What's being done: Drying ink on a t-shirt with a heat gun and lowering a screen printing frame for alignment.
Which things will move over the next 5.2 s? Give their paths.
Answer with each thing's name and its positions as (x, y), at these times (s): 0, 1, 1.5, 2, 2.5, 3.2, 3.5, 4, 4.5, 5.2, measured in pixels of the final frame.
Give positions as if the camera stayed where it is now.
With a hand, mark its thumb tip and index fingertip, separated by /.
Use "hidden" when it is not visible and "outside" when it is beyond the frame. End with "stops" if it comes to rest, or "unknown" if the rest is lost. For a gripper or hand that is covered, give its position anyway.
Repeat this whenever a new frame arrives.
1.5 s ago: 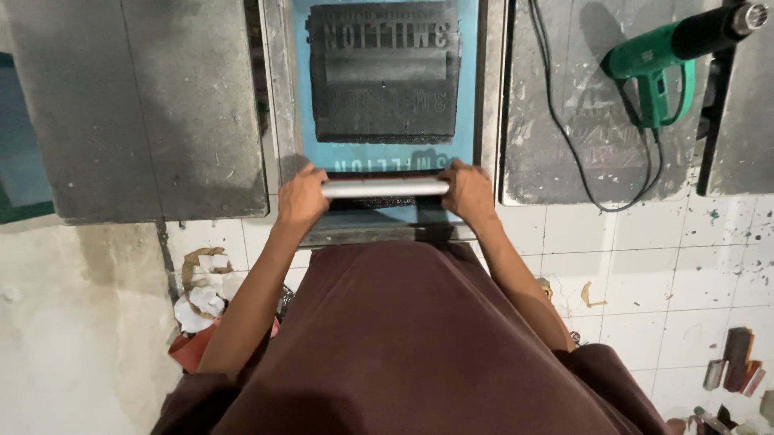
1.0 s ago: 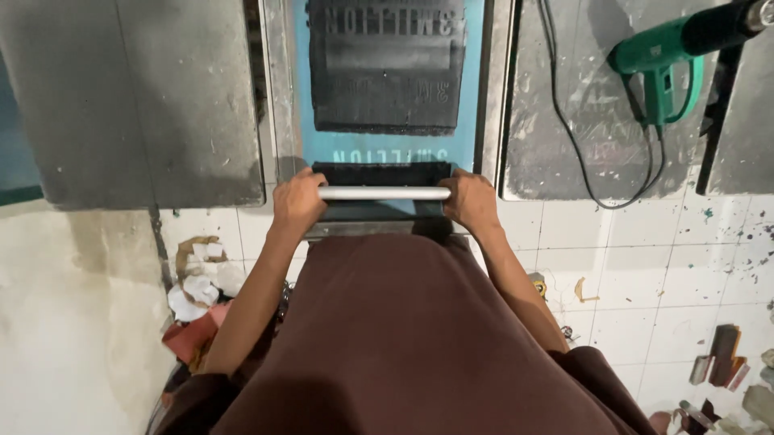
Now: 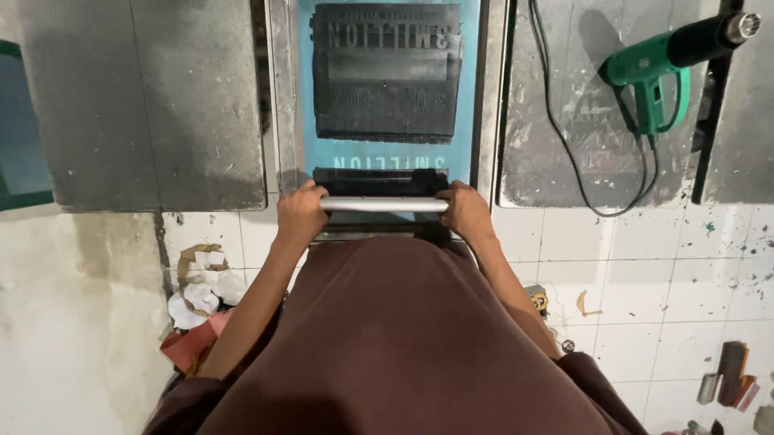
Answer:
aluminium squeegee with orange blade: (385, 204) (384, 195) (384, 177) (384, 204) (387, 208) (384, 205) (385, 177) (386, 196) (385, 209) (387, 220)
left hand: (321, 209)/(326, 196) (320, 199)/(324, 188) (325, 186)/(325, 173) (319, 209)/(325, 201) (321, 205)/(327, 199) (319, 209)/(325, 200) (326, 187)/(327, 176) (326, 195)/(327, 187) (323, 232)/(332, 203) (296, 227)/(281, 226)
right hand: (445, 220)/(438, 199) (448, 201)/(437, 189) (447, 185)/(438, 175) (445, 211)/(436, 203) (449, 212)/(439, 199) (445, 209)/(436, 199) (449, 187)/(440, 177) (449, 205)/(437, 191) (450, 223)/(440, 203) (495, 211)/(506, 212)

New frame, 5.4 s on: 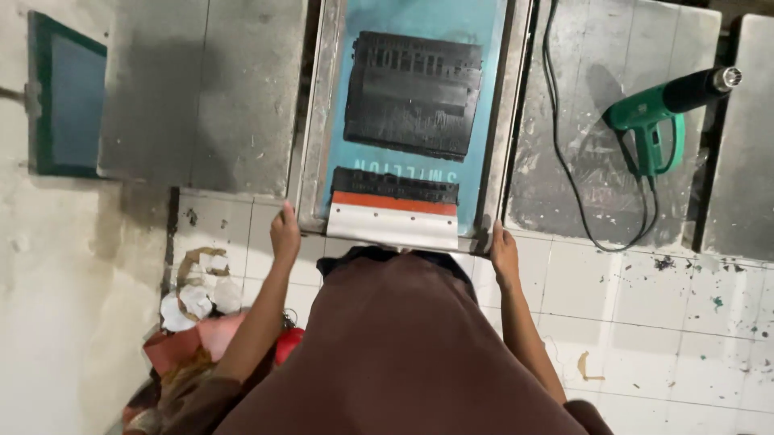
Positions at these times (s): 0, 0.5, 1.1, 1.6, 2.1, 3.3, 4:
aluminium squeegee with orange blade: (394, 221) (392, 228) (242, 196) (172, 172) (167, 168) stops
metal printing frame with black-inked blue mesh: (414, 92) (407, 103) (248, 45) (186, 26) stops
left hand: (289, 201)/(299, 214) (287, 192)/(297, 216) (126, 183)/(123, 171) (70, 144)/(83, 152) (68, 133)/(90, 155) (259, 116)/(255, 98) (375, 180)/(355, 118)
right hand: (499, 219)/(492, 231) (497, 216)/(490, 238) (361, 182)/(356, 202) (278, 155)/(279, 177) (263, 154)/(273, 164) (397, 151)/(358, 137) (400, 177)/(416, 138)

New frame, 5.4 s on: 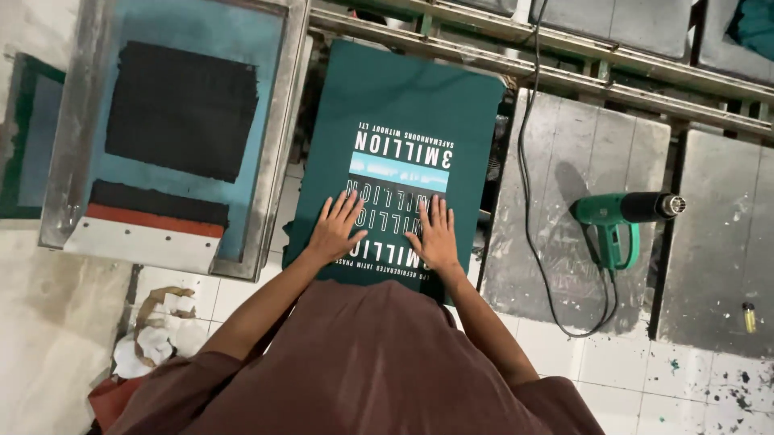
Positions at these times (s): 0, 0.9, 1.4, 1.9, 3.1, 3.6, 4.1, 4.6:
green heat gun: (614, 211) (614, 211) (614, 211) (614, 211) (606, 210) (606, 209) (574, 234) (502, 249)
left hand: (369, 232)/(365, 199) (364, 213)/(360, 185) (365, 209)/(361, 177) (383, 196)/(377, 162) (371, 228)/(362, 182) stops
right hand: (403, 233)/(420, 200) (354, 182)/(349, 153) (370, 168)/(378, 136) (441, 199)/(473, 175) (587, 238)/(612, 232) (589, 231)/(610, 229) (551, 256)/(575, 256) (512, 282)/(512, 281)

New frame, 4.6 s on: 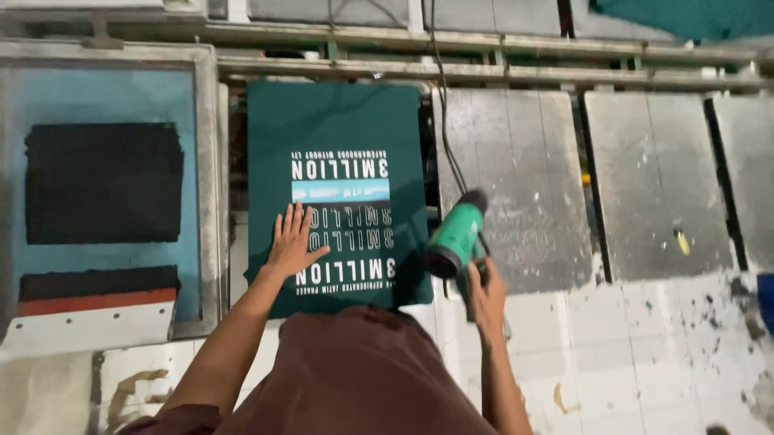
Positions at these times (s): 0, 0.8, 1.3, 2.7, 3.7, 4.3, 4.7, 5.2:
green heat gun: (457, 237) (359, 272) (332, 265) (334, 244) (358, 272) (369, 272) (366, 279) (375, 279)
left hand: (332, 249)/(311, 207) (307, 273)/(283, 235) (306, 275)/(284, 234) (311, 274)/(292, 226) (310, 278)/(293, 228) (320, 278)/(306, 239) (335, 272)/(328, 235) (334, 270)/(330, 233)
right hand: (472, 263)/(473, 263) (370, 319)/(364, 289) (348, 309)/(347, 272) (346, 299)/(345, 269) (368, 322)/(365, 296) (368, 324)/(370, 298) (374, 328)/(373, 314) (376, 324)/(390, 297)

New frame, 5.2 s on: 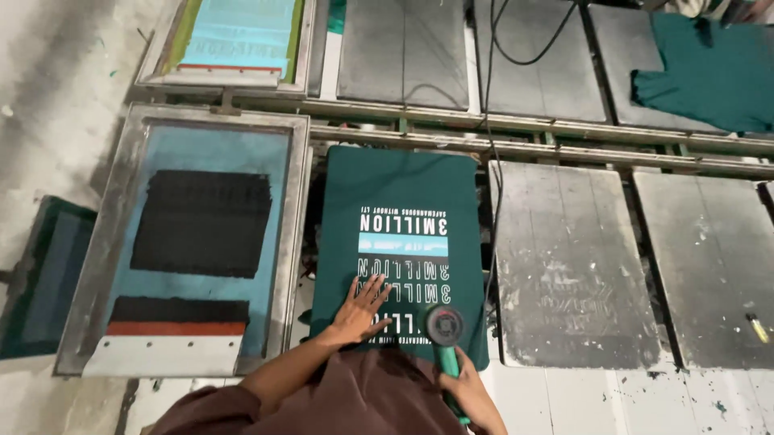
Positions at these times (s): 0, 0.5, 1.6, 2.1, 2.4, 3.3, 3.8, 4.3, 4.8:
green heat gun: (444, 330) (443, 326) (448, 336) (470, 340) (470, 328) (489, 317) (480, 291) (465, 288) (432, 301)
left hand: (394, 320)/(392, 283) (401, 327)/(402, 285) (404, 322)/(404, 284) (405, 322)/(405, 283) (401, 323)/(401, 282) (398, 318)/(396, 281) (388, 326)/(382, 287) (383, 322)/(377, 287) (372, 294)/(352, 259)
right hand: (440, 378)/(451, 353) (445, 372)/(454, 341) (450, 386)/(454, 352) (460, 392)/(460, 371) (460, 376)/(461, 359) (477, 368)/(477, 350) (468, 338)/(470, 327) (454, 336)/(453, 319) (430, 356)/(429, 332)

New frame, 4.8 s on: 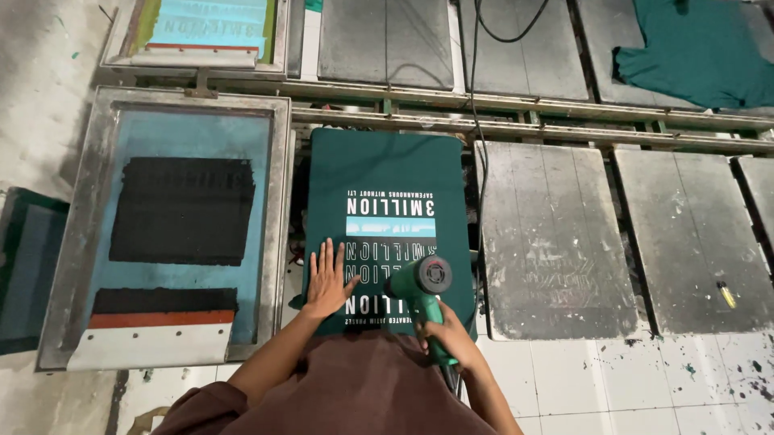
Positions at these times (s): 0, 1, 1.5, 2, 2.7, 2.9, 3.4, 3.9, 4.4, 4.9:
green heat gun: (422, 280) (389, 271) (371, 258) (373, 236) (402, 234) (409, 238) (419, 251) (438, 257) (426, 246) (440, 241)
left hand: (362, 277)/(341, 243) (338, 270)/(333, 246) (333, 275)/(331, 248) (340, 275)/(336, 246) (370, 281)/(358, 249) (370, 272)/(358, 240) (370, 278)/(359, 246) (369, 289)/(366, 257) (366, 295)/(363, 261) (371, 302)/(360, 256)
right hand: (422, 334)/(419, 310) (393, 325)/(386, 298) (379, 306)/(377, 277) (374, 286)/(370, 266) (393, 280)/(392, 264) (401, 288)/(401, 269) (414, 301)/(413, 282) (429, 304)/(428, 289) (418, 299)/(416, 284) (434, 292)/(434, 276)

